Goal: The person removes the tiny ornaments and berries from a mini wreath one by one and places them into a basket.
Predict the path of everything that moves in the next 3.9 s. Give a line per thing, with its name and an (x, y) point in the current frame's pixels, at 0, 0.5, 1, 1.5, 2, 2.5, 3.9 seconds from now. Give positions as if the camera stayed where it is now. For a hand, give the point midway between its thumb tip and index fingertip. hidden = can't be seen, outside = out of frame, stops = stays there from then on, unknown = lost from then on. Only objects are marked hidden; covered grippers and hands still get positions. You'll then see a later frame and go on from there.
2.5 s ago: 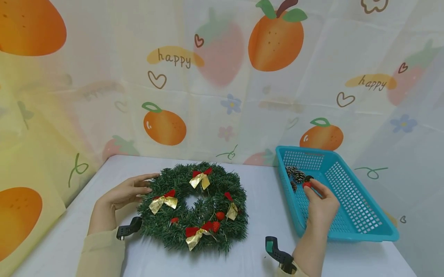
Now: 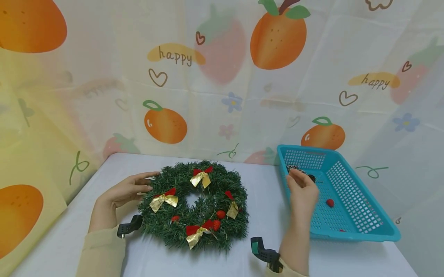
right hand: (284, 171) (265, 168) (246, 167) (225, 170) (203, 180) (181, 196) (168, 218)

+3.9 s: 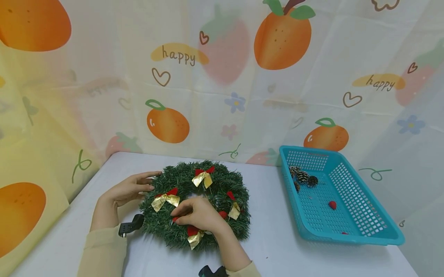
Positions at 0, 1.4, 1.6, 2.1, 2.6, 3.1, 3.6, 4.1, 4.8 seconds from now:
small red berry: (176, 219) (178, 217) (178, 215) (181, 209) (190, 200) (201, 193) (215, 185) (230, 179) (260, 174)
right hand: (170, 218) (171, 217) (171, 215) (176, 208) (185, 198) (195, 191) (211, 182) (227, 176) (258, 171)

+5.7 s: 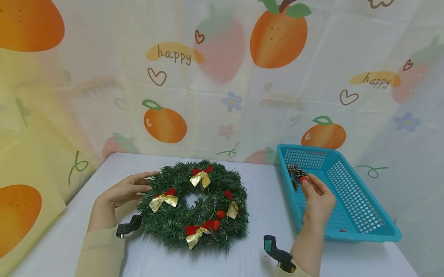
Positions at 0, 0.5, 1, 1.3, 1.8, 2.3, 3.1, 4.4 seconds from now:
small red berry: (304, 179) (319, 185) hidden hidden hidden hidden hidden hidden
right hand: (300, 174) (315, 180) (317, 181) (315, 178) (300, 171) (280, 169) (228, 191) (215, 211)

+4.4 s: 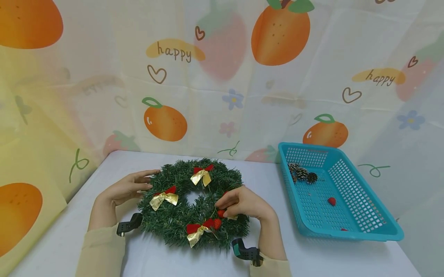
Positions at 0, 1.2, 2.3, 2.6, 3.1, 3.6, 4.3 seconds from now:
small red berry: (221, 213) (223, 212) (233, 203) (241, 199) (259, 191) (287, 181) (309, 188)
right hand: (216, 210) (216, 210) (226, 200) (234, 195) (253, 186) (282, 176) (308, 183)

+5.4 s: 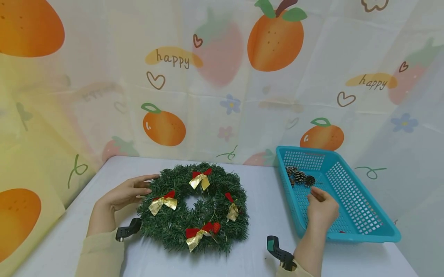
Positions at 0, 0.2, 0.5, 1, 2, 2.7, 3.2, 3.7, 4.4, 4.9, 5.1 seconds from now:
right hand: (307, 191) (307, 191) (308, 189) (302, 180) (263, 178) (234, 193) (219, 206) (212, 215) (211, 223) stops

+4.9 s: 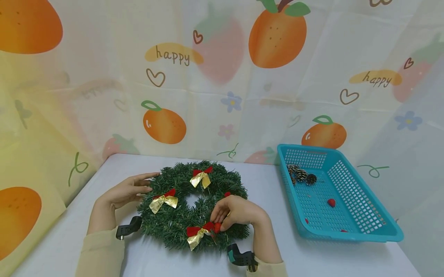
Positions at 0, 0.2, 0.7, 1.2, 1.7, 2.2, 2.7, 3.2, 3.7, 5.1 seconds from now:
small red berry: (217, 227) (218, 227) (218, 225) (220, 220) (227, 213) (239, 204) (258, 195) (273, 187) (295, 181) hidden
right hand: (212, 224) (213, 224) (214, 222) (216, 217) (224, 209) (236, 202) (254, 193) (270, 185) (292, 179) (317, 186)

